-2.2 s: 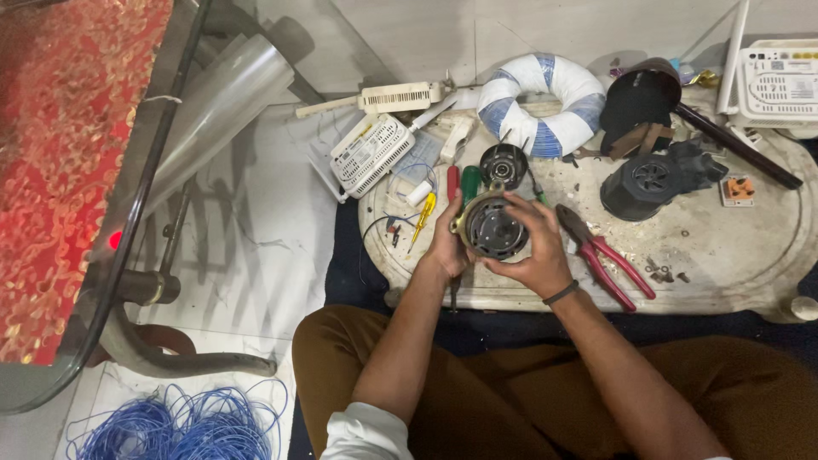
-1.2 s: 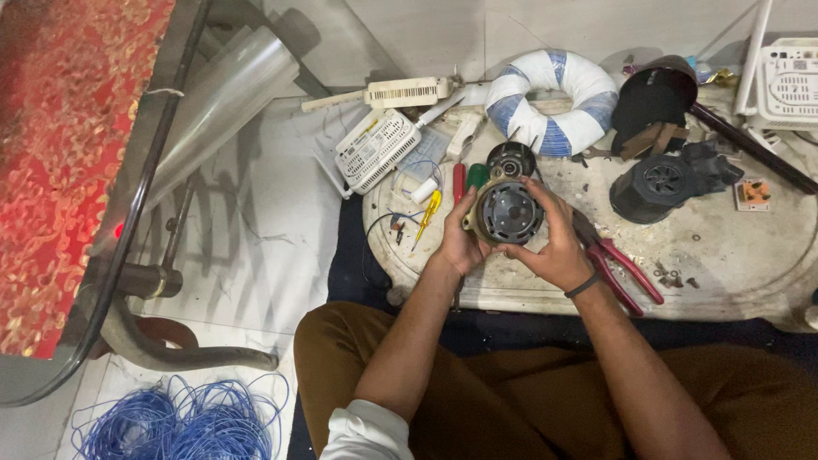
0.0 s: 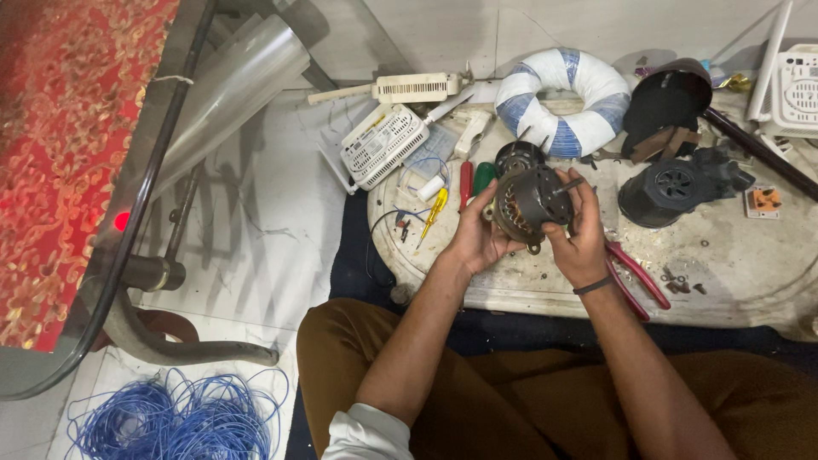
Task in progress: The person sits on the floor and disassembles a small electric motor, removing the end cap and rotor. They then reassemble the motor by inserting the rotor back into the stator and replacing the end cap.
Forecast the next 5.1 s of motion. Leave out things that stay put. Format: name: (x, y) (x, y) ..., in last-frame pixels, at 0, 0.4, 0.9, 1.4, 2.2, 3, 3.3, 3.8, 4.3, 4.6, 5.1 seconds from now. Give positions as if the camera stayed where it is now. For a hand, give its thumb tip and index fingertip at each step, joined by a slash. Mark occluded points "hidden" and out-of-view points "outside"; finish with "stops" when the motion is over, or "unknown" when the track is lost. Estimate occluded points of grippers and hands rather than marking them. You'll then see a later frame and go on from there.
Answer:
small electric motor with wired white capacitor: (529, 204) (526, 206) (530, 210) (541, 203) (566, 193) (564, 194) (561, 194) (534, 193) (524, 195) (519, 197) (516, 205)
left hand: (489, 180)/(527, 189) (489, 186)/(525, 188) (489, 191)/(525, 194) (497, 189)/(527, 186) (536, 202)/(538, 191) (548, 208)/(528, 178) (546, 201)/(528, 165) (503, 186)/(509, 162) (486, 184)/(507, 169) (483, 186)/(507, 173) (484, 194)/(516, 184)
right hand: (544, 229)/(574, 171) (516, 240)/(559, 180) (503, 246)/(558, 188) (518, 229)/(574, 174) (603, 198)/(575, 177) (617, 206)/(570, 178) (601, 206)/(560, 182) (558, 217)/(548, 185) (524, 235)/(564, 176) (517, 242)/(560, 176) (497, 247)/(552, 178)

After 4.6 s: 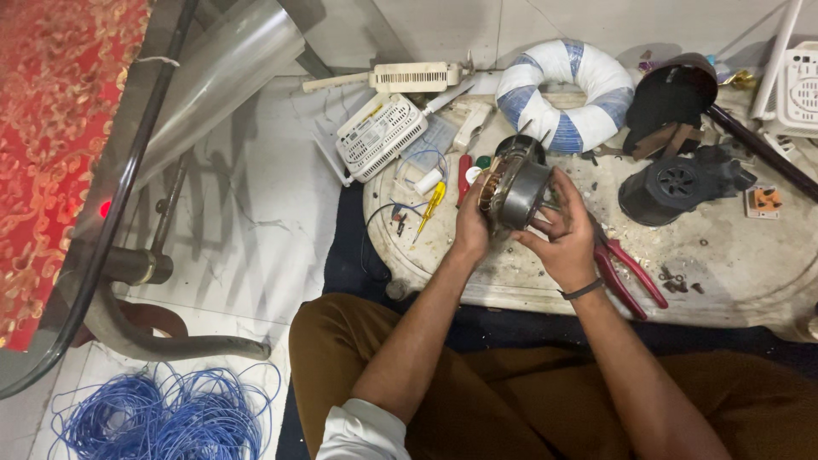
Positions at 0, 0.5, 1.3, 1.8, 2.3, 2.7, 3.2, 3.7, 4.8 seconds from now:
small electric motor with wired white capacitor: (515, 190) (512, 199) (537, 190) (552, 193) (540, 190) (531, 193) (527, 198) (532, 202) (526, 185)
left hand: (479, 179)/(503, 166) (479, 187)/(512, 177) (502, 180)/(508, 162) (527, 192)/(520, 160) (508, 181)/(513, 159) (498, 183)/(506, 163) (491, 194)/(510, 183) (496, 198)/(514, 185) (502, 180)/(499, 157)
right hand: (513, 237)/(558, 170) (493, 242)/(550, 172) (543, 221)/(561, 169) (567, 218)/(556, 182) (541, 221)/(554, 177) (523, 227)/(563, 168) (503, 228)/(568, 170) (509, 219)/(572, 180) (547, 203)/(540, 182)

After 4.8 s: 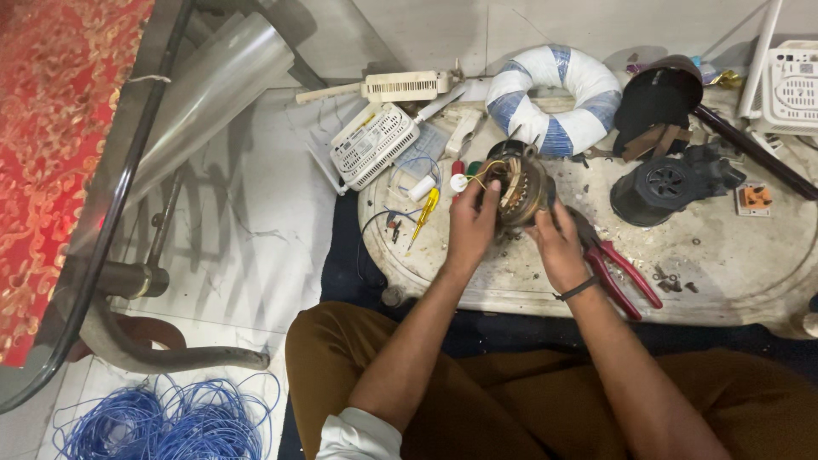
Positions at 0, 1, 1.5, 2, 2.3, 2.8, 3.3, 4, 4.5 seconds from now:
small electric motor with wired white capacitor: (520, 189) (522, 208) (527, 218) (516, 219) (515, 217) (512, 211) (498, 205) stops
left hand: (496, 185)/(493, 162) (507, 200)/(504, 199) (506, 229)/(497, 198) (507, 224)/(489, 200) (510, 214)/(497, 200) (513, 212)/(514, 195) (492, 202)/(494, 187) (496, 203)/(466, 171) (500, 205)/(485, 180)
right hand: (541, 207)/(535, 186) (553, 210)/(528, 197) (560, 218)/(532, 207) (548, 223)/(527, 211) (548, 221)/(526, 210) (547, 215)/(524, 203) (528, 215)/(520, 203) (514, 229)/(515, 210) (517, 228)/(514, 212)

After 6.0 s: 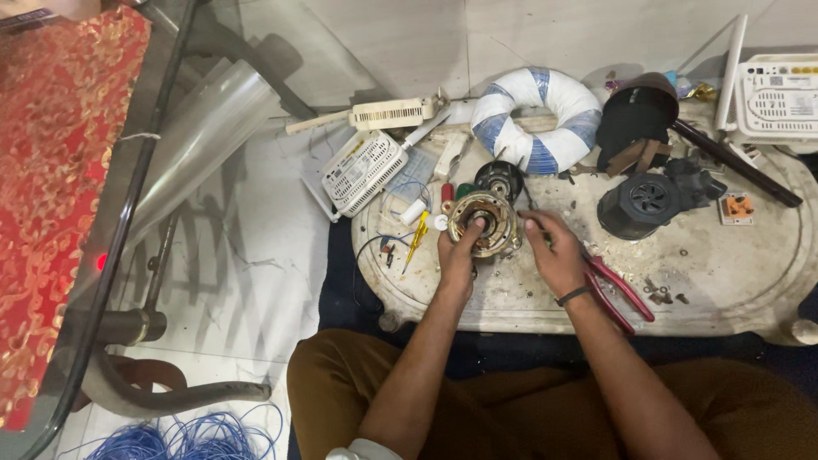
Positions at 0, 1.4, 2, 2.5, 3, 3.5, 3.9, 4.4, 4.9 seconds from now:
small electric motor with wired white capacitor: (483, 224) (492, 256) (485, 263) (477, 259) (476, 256) (477, 254) (480, 254) (489, 269) (482, 265)
left hand: (481, 222)/(477, 207) (490, 259)/(485, 242) (462, 246)/(492, 249) (452, 245)/(488, 251) (451, 246)/(500, 250) (456, 253)/(502, 258) (452, 239)/(487, 250) (481, 264)/(479, 252) (471, 257)/(474, 252)
right hand: (529, 224)/(524, 215) (528, 263)/(523, 259) (551, 263)/(526, 258) (515, 291)/(511, 278) (519, 285)/(509, 264) (522, 282)/(507, 263) (517, 275)/(512, 256) (521, 284)/(518, 258) (517, 288)/(517, 259)

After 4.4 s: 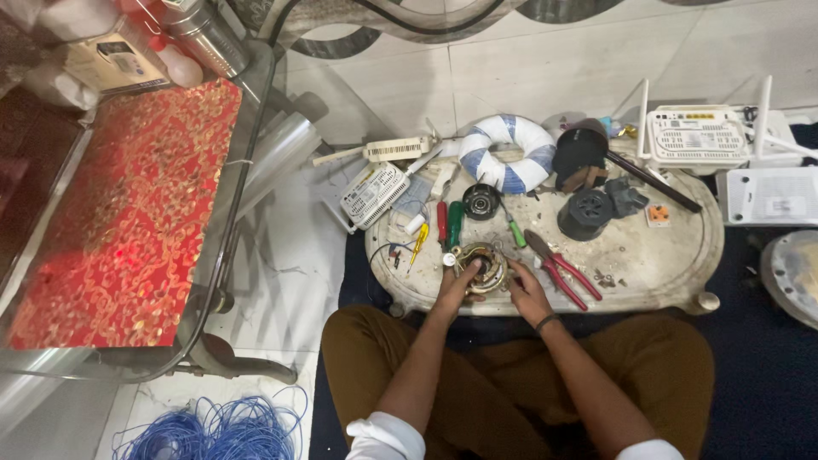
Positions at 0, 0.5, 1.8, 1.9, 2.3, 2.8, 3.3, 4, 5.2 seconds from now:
left hand: (477, 263)/(474, 256) (469, 259)/(470, 257) (484, 269)/(484, 261) (486, 268)/(483, 257) (489, 267)/(490, 260) (487, 268)/(488, 262) (473, 262)/(476, 258) (466, 257)/(474, 253) (486, 275)/(486, 244)

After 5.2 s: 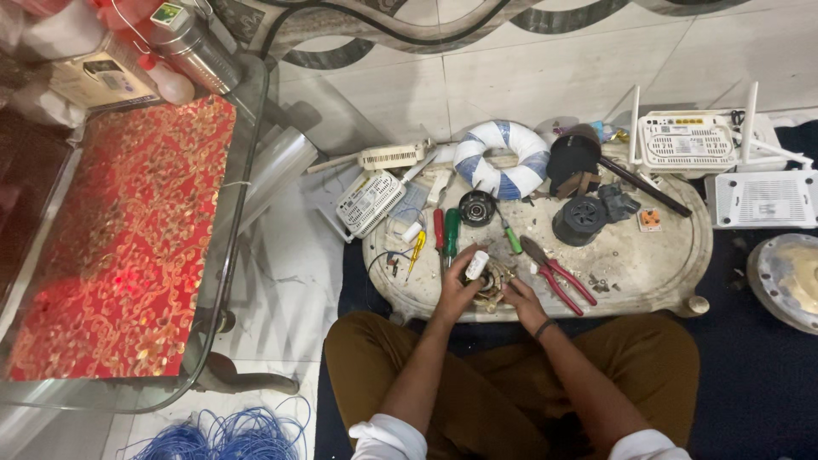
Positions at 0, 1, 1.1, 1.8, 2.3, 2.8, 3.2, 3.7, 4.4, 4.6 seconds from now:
small electric motor with wired white capacitor: (489, 282) (494, 276) (494, 276) (496, 275) (491, 275) (490, 274) (492, 275) (490, 276) (479, 265) (474, 263)
left hand: (481, 280)/(480, 250) (497, 286)/(504, 262) (496, 286)/(505, 263) (501, 282)/(510, 263) (495, 278)/(501, 260) (494, 276)/(499, 261) (495, 276)/(500, 261) (492, 278)/(497, 262) (468, 262)/(477, 248) (482, 272)/(473, 245)
right hand: (502, 283)/(493, 278) (506, 280)/(499, 277) (507, 279)/(499, 277) (510, 280)/(502, 274) (507, 280)/(500, 276) (506, 276)/(502, 273) (503, 278)/(511, 261) (497, 297)/(513, 258) (491, 283)/(496, 254) (496, 285)/(508, 247)

